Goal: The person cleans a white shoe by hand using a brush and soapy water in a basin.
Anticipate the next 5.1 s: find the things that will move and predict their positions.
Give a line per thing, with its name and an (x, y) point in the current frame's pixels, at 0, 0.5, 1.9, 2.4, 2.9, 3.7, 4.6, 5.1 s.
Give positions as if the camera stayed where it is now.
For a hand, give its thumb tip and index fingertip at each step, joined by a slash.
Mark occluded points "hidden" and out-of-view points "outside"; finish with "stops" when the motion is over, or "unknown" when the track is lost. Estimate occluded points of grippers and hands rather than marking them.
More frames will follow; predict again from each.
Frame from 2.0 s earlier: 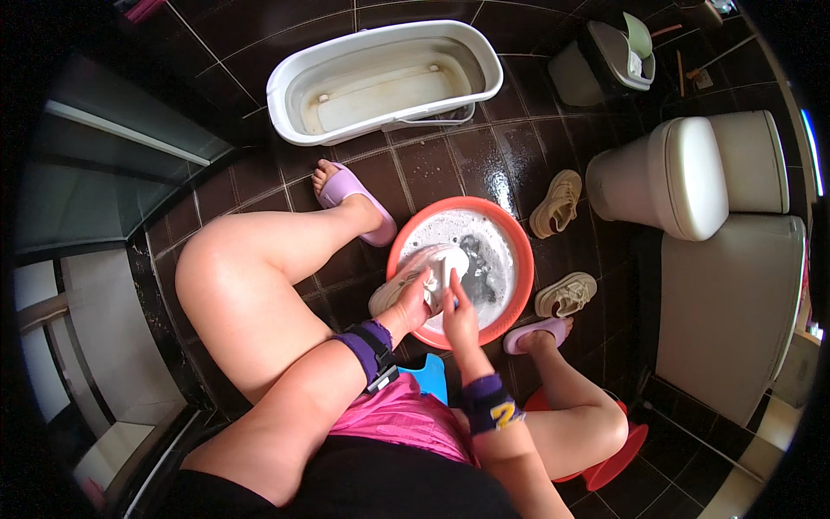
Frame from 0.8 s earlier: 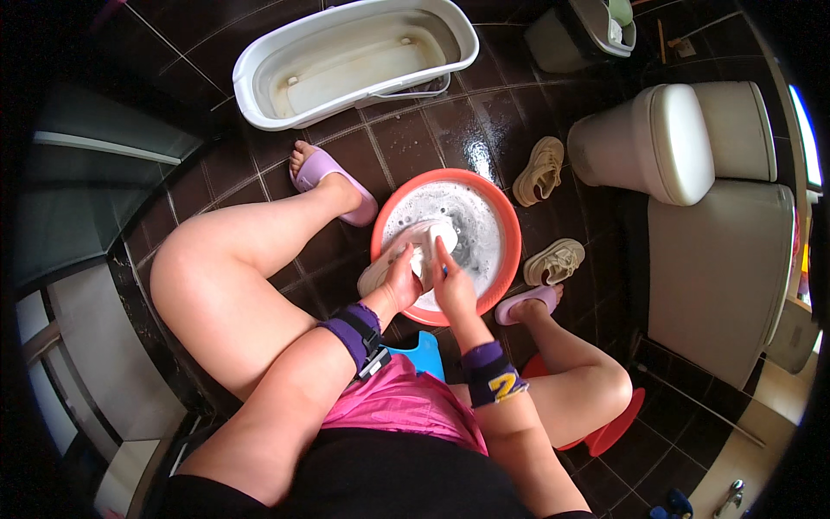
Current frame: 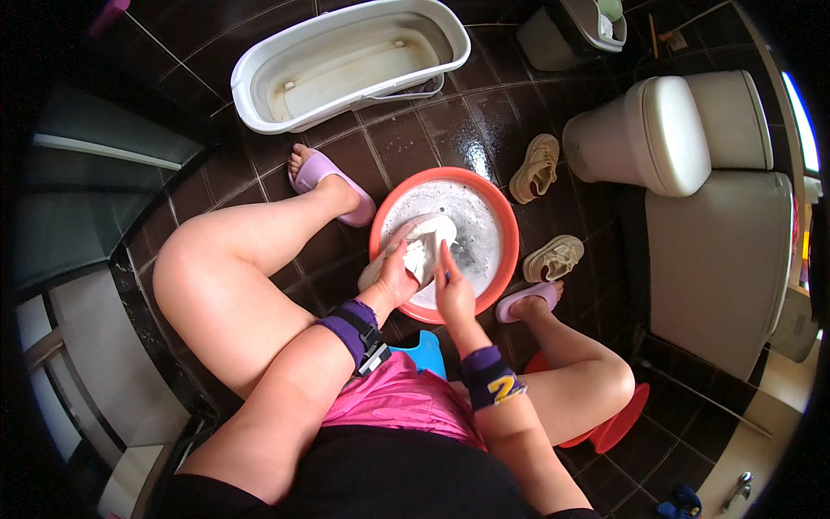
white scrub brush with blue handle: (444, 250) (450, 244) (426, 244) (461, 233) (443, 254) (482, 253) (433, 244) (470, 253)
left hand: (405, 234)/(428, 227) (405, 237)/(429, 231) (404, 241)/(425, 242) (407, 239)/(423, 235) (418, 258)/(426, 252) (434, 258)/(439, 249) (420, 259)/(422, 258) (427, 265)/(423, 267)
right hand: (437, 268)/(443, 243) (436, 265)/(453, 246) (424, 258)/(428, 232) (456, 236)/(466, 218) (441, 268)/(450, 243) (474, 259)/(486, 244) (429, 257)/(436, 234) (467, 264)/(475, 249)

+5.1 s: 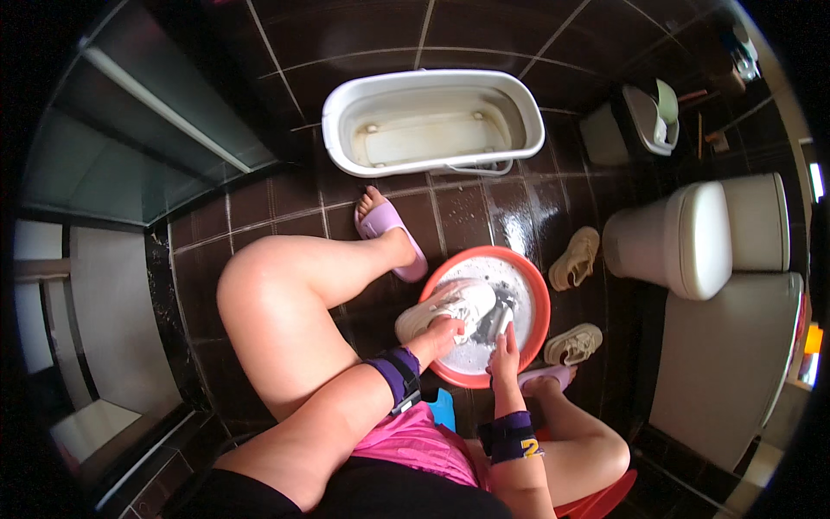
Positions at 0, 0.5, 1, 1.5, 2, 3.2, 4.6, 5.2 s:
white scrub brush with blue handle: (503, 326) (460, 322) (489, 308) (506, 314) (472, 314) (466, 344) (478, 339) (469, 304)
left hand: (464, 330)/(460, 331) (451, 317)/(455, 314) (455, 322)/(464, 315) (457, 312)/(466, 307) (454, 307)/(456, 305) (437, 292)/(448, 296) (441, 293)/(451, 296) (434, 290)/(442, 294)
right hand: (499, 335)/(508, 323) (455, 335)/(466, 312) (482, 318)/(494, 298) (500, 319)/(514, 305) (470, 331)/(476, 308) (465, 359)/(470, 334) (477, 344)/(486, 319) (465, 317)/(474, 294)

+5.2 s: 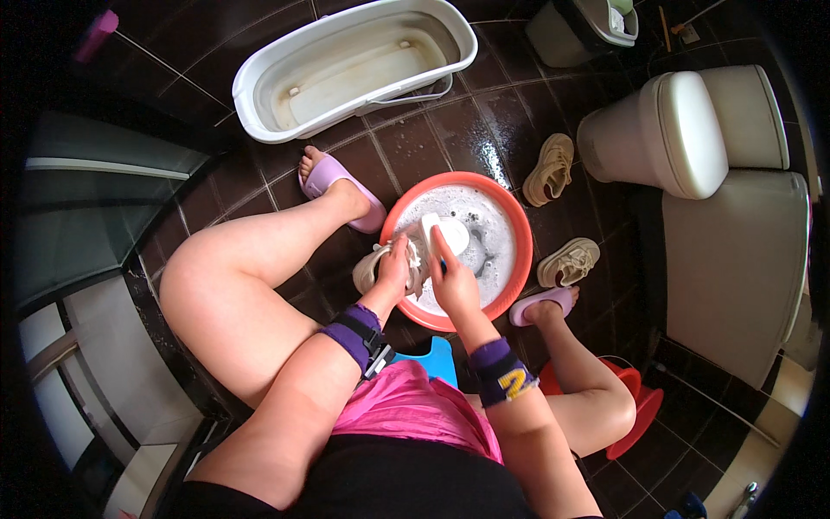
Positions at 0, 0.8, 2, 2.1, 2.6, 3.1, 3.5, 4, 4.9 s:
white lace-up shoe: (414, 253) (417, 249) (423, 244) (420, 243) (428, 240) (428, 230) (423, 228) (437, 243) (450, 247)
white scrub brush with blue handle: (434, 244) (436, 265) (481, 244) (480, 246) (484, 236) (483, 249) (474, 232) (474, 258) hidden
left hand: (400, 236)/(412, 238) (405, 231)/(433, 227) (396, 225)/(434, 222) (395, 225)/(432, 223) (418, 224)/(447, 227) (410, 218)/(432, 218) (418, 240)/(427, 233) (425, 232)/(452, 232) (431, 244)/(456, 235)
right hand: (432, 259)/(437, 232) (435, 274)/(447, 248) (474, 250)/(492, 233) (473, 252)/(494, 237) (457, 249)/(479, 237) (459, 263)/(477, 251) (448, 251)/(472, 233) (458, 273)/(472, 260) (450, 269)/(461, 259)

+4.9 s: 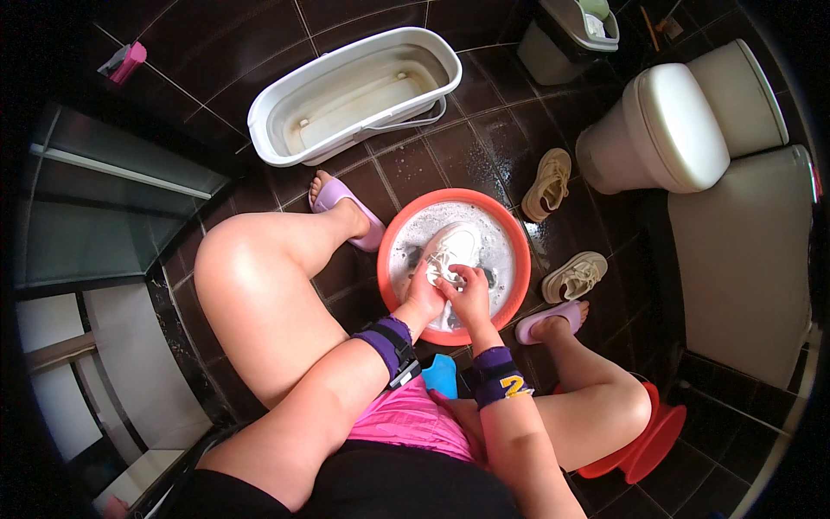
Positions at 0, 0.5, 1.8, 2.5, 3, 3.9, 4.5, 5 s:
left hand: (424, 257)/(450, 249) (437, 267)/(434, 275) (437, 278)/(439, 268) (430, 279)/(433, 264) (431, 277)/(428, 269) (424, 276)/(420, 275) (408, 256)/(406, 257) (375, 244)/(401, 261)
right hand: (443, 281)/(454, 270) (441, 280)/(450, 271) (445, 283)/(449, 276) (493, 246)/(483, 251) (447, 279)/(457, 264) (445, 282)/(449, 277) (435, 289)/(440, 283) (456, 274)/(458, 280)

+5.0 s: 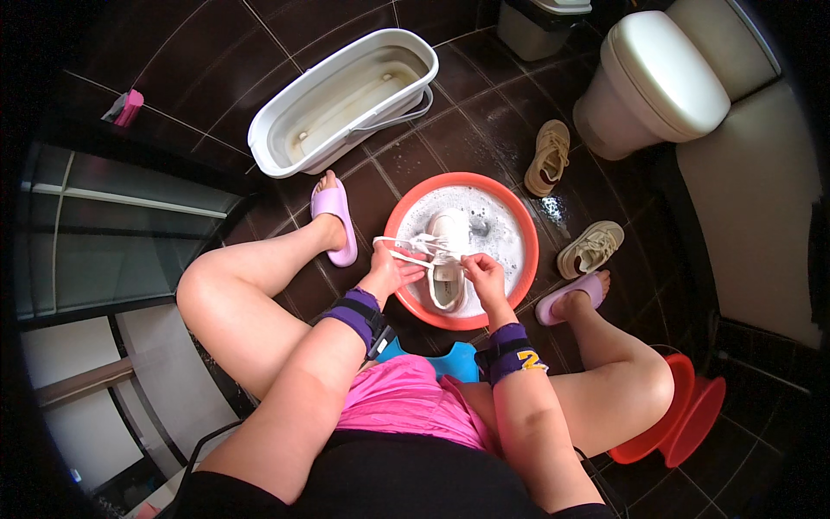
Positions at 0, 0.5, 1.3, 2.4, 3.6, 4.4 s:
white lace-up shoe: (447, 258) (459, 246) (465, 233) (465, 251) (471, 257) (471, 259)
left hand: (381, 239)/(407, 252) (424, 253)/(413, 252) (444, 242)/(448, 235) (459, 256)/(457, 261) (445, 269)/(462, 271) (461, 260)/(461, 257)
right hand: (462, 259)/(465, 265) (469, 253)/(467, 248) (449, 251)/(464, 241) (478, 250)/(479, 252) (462, 277)/(471, 258) (476, 278)/(475, 263)

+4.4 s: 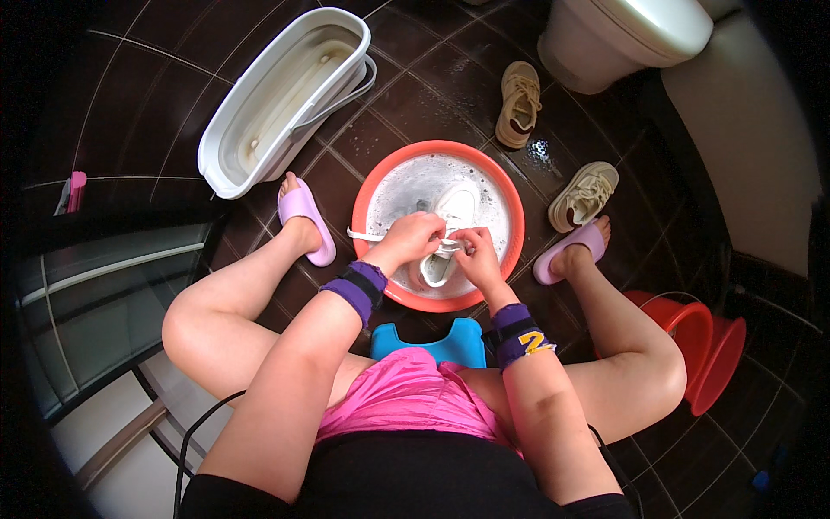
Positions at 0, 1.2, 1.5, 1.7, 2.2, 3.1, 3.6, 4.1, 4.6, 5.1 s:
white lace-up shoe: (449, 235) (432, 231) (425, 230) (419, 229) (413, 240) (415, 236) stops
left hand: (438, 239)/(438, 235) (424, 227)/(420, 227) (427, 233)/(426, 228) (420, 231)/(418, 226) (416, 228)/(414, 214) (417, 243)/(409, 225) (416, 244)/(407, 217) (413, 242)/(411, 235) (408, 245)/(400, 240) (407, 238)/(403, 234)
right hand: (458, 253)/(455, 238) (470, 235)/(470, 234) (446, 239)/(451, 223) (434, 248)/(441, 237) (433, 257)/(431, 246) (430, 253)/(431, 248) (431, 248)/(432, 249) (426, 252)/(430, 252) stops

